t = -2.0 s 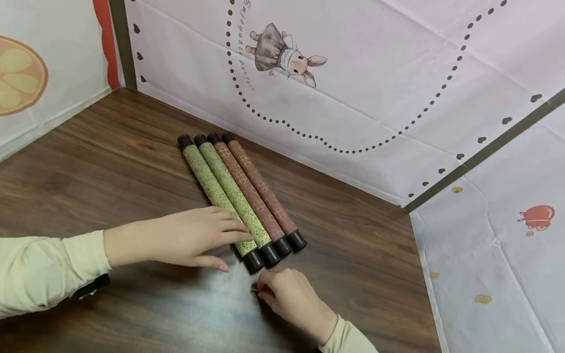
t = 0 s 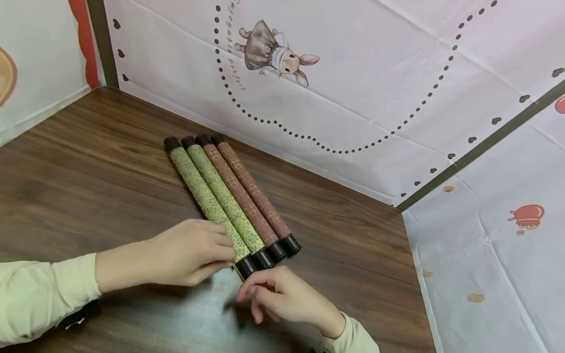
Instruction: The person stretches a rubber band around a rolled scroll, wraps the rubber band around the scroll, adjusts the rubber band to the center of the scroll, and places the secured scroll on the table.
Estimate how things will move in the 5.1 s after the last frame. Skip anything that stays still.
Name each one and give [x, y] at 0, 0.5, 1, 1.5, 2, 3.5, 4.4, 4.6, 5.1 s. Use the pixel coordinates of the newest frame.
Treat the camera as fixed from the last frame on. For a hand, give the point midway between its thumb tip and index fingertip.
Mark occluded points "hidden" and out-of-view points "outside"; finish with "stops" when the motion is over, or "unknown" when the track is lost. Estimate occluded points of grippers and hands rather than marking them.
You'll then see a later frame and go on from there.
green patterned scroll: [216, 203] [216, 203] [216, 203] [216, 203] [216, 203] [214, 222] [209, 225] [212, 234] [208, 249]
yellow rubber band: [239, 275] [230, 288] [255, 288] [236, 289] [253, 298] [275, 281] [297, 263] [294, 278] [299, 284]
left hand: [216, 265] [217, 275] [215, 323] [225, 285] [217, 304] [215, 235] [225, 225] [228, 235] [228, 246]
right hand: [234, 290] [214, 343] [244, 268] [216, 333] [245, 287] [256, 285] [272, 251] [274, 252] [286, 252]

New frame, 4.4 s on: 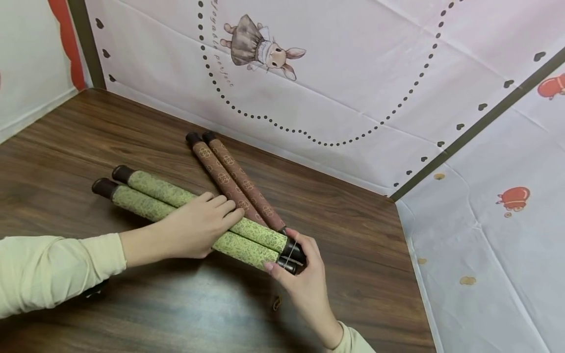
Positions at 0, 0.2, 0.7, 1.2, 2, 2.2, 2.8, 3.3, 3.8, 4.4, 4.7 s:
green patterned scroll: [201, 222] [204, 230] [200, 245] [203, 244] [200, 244] [202, 247] [205, 254] [205, 255] [206, 256] [198, 246] [187, 239]
yellow rubber band: [290, 255] [287, 270] [293, 275] [286, 277] [281, 285] [285, 288] [282, 296] [285, 297] [280, 302] [290, 279] [281, 280]
left hand: [218, 221] [221, 231] [221, 241] [219, 241] [215, 244] [217, 248] [218, 254] [217, 257] [217, 255] [214, 246] [211, 239]
right hand: [265, 245] [267, 246] [279, 245] [294, 245] [281, 263] [287, 265] [279, 268] [287, 271] [284, 286] [262, 271] [253, 273]

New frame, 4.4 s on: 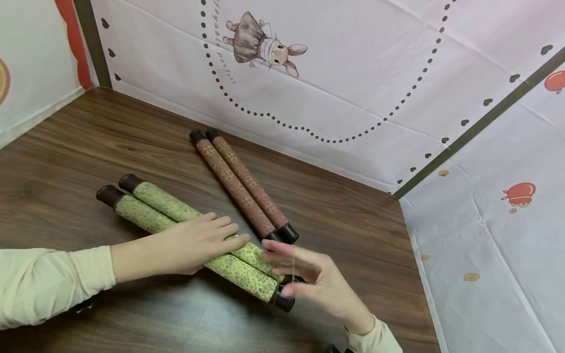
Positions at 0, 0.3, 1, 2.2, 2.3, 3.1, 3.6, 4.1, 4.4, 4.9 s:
green patterned scroll: [201, 241] [190, 234] [180, 221] [191, 228] [190, 228] [191, 230] [201, 240] [196, 250] [193, 236] [194, 243]
yellow rubber band: [291, 274] [283, 274] [291, 250] [286, 267] [284, 272] [295, 263] [296, 285] [282, 300] [288, 282] [290, 288]
left hand: [217, 241] [214, 235] [210, 216] [212, 228] [213, 230] [196, 220] [203, 230] [194, 234] [194, 225] [199, 234]
right hand: [264, 265] [255, 267] [281, 239] [285, 247] [276, 259] [287, 254] [293, 251] unknown

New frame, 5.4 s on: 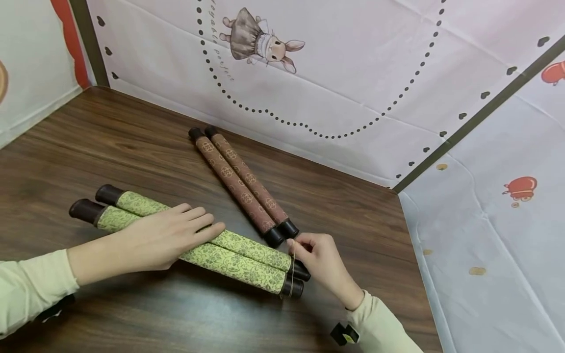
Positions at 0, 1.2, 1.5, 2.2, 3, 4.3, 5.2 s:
green patterned scroll: [194, 243] [197, 238] [201, 240] [194, 229] [191, 226] [189, 220] [236, 247]
yellow rubber band: [292, 273] [287, 278] [291, 276] [292, 254] [290, 245] [289, 242] hidden
left hand: [195, 230] [196, 225] [197, 226] [197, 218] [201, 216] [195, 211] [188, 226]
right hand: [279, 249] [267, 250] [274, 247] [280, 249] [275, 246] [285, 255] [269, 259]

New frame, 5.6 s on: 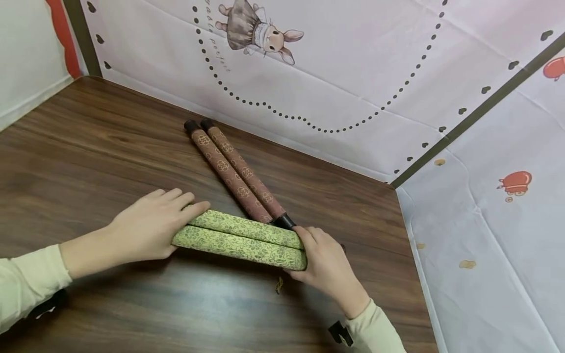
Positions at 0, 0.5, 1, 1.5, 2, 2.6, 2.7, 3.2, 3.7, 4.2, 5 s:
left hand: [183, 222] [191, 226] [193, 228] [194, 232] [191, 231] [188, 231] [189, 233] [192, 235] [193, 234] [198, 231] [210, 284]
right hand: [277, 249] [268, 252] [264, 251] [255, 252] [249, 252] [279, 252] [277, 254] [277, 257] [277, 258] [278, 259] [261, 287]

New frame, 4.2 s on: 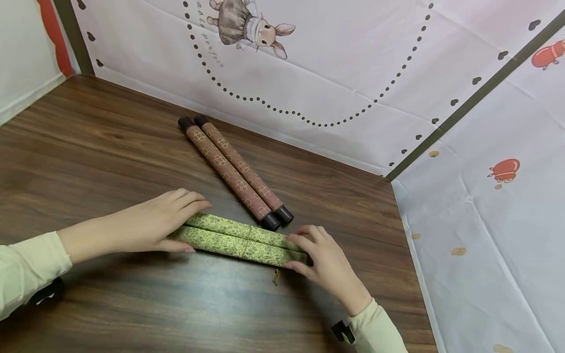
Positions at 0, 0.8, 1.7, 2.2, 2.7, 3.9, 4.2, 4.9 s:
yellow rubber band: [276, 277] [268, 283] [244, 281] [238, 282] [241, 264] [259, 267] [258, 287] [256, 279]
left hand: [194, 226] [206, 276] [220, 275] [213, 271] [213, 267] [219, 263] [218, 293] [224, 254]
right hand: [274, 252] [257, 279] [238, 287] [240, 293] [237, 287] [231, 311] unknown

